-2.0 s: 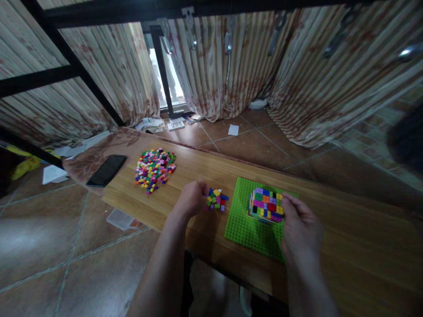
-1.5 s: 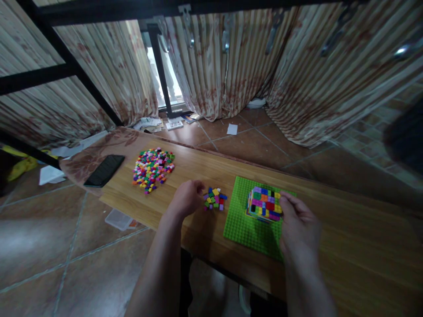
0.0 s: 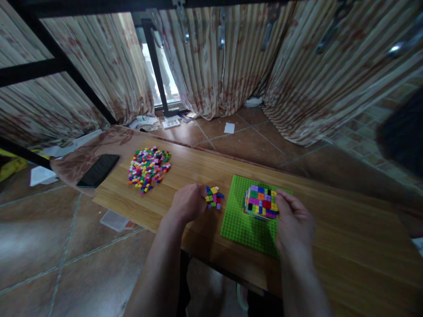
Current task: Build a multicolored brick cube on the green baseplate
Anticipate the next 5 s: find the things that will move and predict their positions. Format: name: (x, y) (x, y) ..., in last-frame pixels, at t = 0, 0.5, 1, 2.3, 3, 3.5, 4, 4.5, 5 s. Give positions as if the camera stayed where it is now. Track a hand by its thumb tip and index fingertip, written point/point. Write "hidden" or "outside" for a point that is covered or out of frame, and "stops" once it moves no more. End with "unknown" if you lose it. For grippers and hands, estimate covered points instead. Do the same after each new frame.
red brick: (203, 197) (204, 193) (256, 198) (254, 198) (263, 200) (266, 203) stops
left hand: (207, 203)/(205, 201) (207, 197)/(209, 196) (256, 201)/(261, 201) (254, 200)/(263, 196) (255, 206)/(268, 197) (258, 207)/(271, 200) (258, 204)/(272, 201) (258, 203)/(270, 199) (215, 190)/(222, 188)
right hand: (277, 194)/(277, 192) (278, 194)/(277, 191) (283, 195)/(280, 192) (281, 194)/(278, 191) (281, 194)/(278, 191) (281, 194)/(278, 191) (278, 194)/(276, 190) (266, 196)/(273, 188) (265, 197)/(274, 188)

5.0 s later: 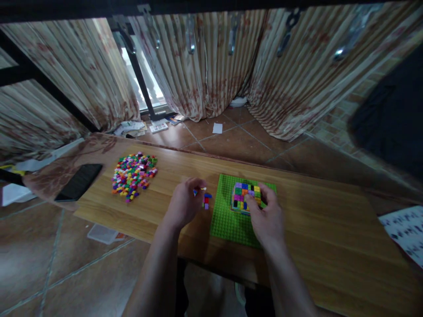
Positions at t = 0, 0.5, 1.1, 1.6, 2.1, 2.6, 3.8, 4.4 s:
lime green brick: hidden hidden (200, 201) (217, 193) (238, 193) (243, 196) (241, 197) hidden
left hand: (201, 191)/(207, 189) (200, 208)/(205, 207) (201, 205)/(203, 204) (219, 195)/(221, 192) (241, 196)/(242, 193) (243, 198)/(243, 195) (237, 199)/(243, 200) (222, 190)/(228, 192)
right hand: (248, 193)/(257, 184) (259, 190)/(260, 187) (259, 191)/(259, 187) (260, 191)/(259, 187) (260, 193)/(257, 187) (243, 200)/(239, 191) (247, 193)/(258, 183) (244, 192)/(255, 182)

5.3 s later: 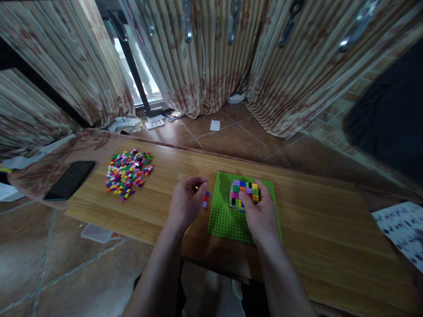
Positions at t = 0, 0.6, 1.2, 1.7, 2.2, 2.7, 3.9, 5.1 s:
lilac brick: hidden hidden hidden hidden hidden (204, 204) (209, 197) (235, 194)
left hand: (209, 184)/(212, 185) (210, 185)/(212, 188) (226, 194)/(231, 193) (237, 198)/(237, 184) (240, 199)/(236, 183) (240, 201)/(235, 184) (210, 199)/(213, 203) (232, 194)/(235, 198)
right hand: (241, 190)/(252, 179) (246, 189)/(252, 181) (264, 188)/(261, 186) (258, 191)/(256, 184) (257, 193)/(255, 185) (257, 194)/(255, 186) (269, 190)/(268, 186) (264, 189)/(262, 188)

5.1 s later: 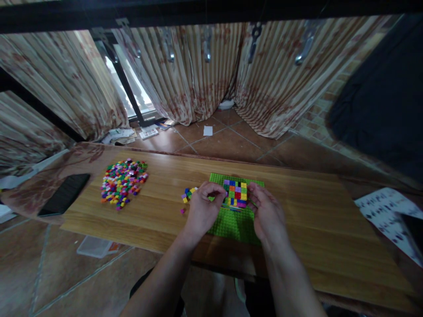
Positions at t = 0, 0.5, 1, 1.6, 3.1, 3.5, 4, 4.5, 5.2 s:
second lilac brick: hidden hidden hidden hidden (200, 207) (200, 205) (202, 201) (216, 192) (227, 193)
left hand: (223, 193)/(227, 197) (225, 193)/(226, 194) (226, 193)/(224, 191) (227, 192)/(224, 191) (198, 202)/(199, 203) (198, 208)/(202, 210) (203, 204)/(206, 207) (217, 194)/(219, 195) (225, 194)/(229, 196)

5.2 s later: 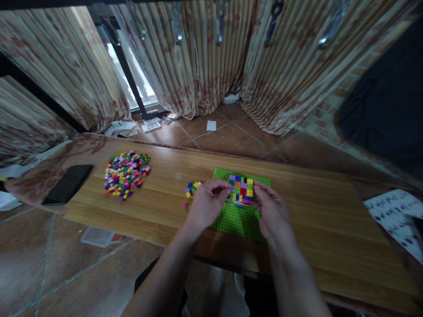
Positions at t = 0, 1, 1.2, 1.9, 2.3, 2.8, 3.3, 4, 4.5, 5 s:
left hand: (230, 190)/(234, 192) (231, 190)/(230, 189) (231, 190)/(230, 190) (198, 177)/(198, 177) (185, 190)/(188, 187) (185, 199)/(190, 197) (187, 198)/(192, 195) (189, 194)/(194, 190) (196, 190)/(195, 188) (201, 182)/(203, 180)
right hand: (254, 185)/(253, 183) (236, 186)/(249, 177) (236, 186)/(251, 175) (259, 182)/(259, 182) (259, 183)/(259, 182) (257, 184)/(257, 183) stops

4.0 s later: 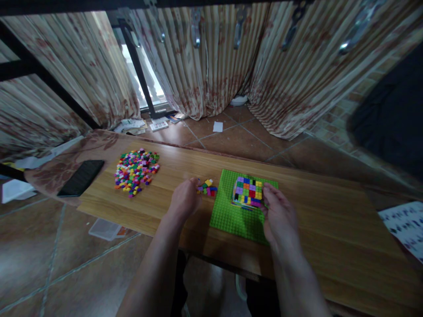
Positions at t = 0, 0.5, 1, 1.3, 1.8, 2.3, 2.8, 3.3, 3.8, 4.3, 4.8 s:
yellow brick: (208, 182) (208, 182) (209, 180) (211, 178) (251, 192) (251, 198) (246, 198) (279, 189) (241, 194) (233, 193) (236, 194)
left hand: (196, 194)/(201, 189) (203, 190)/(203, 188) (208, 182)/(210, 180) (211, 180)/(212, 176) (240, 195)/(243, 187) (243, 197)/(241, 190) (243, 198)/(239, 194) (223, 181)/(219, 181) (234, 192)/(234, 194) (238, 195)/(236, 199) (239, 194)/(236, 198)
right hand: (265, 187)/(264, 185) (264, 187)/(264, 186) (263, 187)/(264, 185) (268, 186)/(269, 184) (244, 202)/(245, 189) (239, 202)/(237, 195) (239, 204)/(236, 198) (275, 195)/(279, 189) (247, 198)/(238, 191) (242, 197)/(237, 195) (248, 193)/(258, 180)

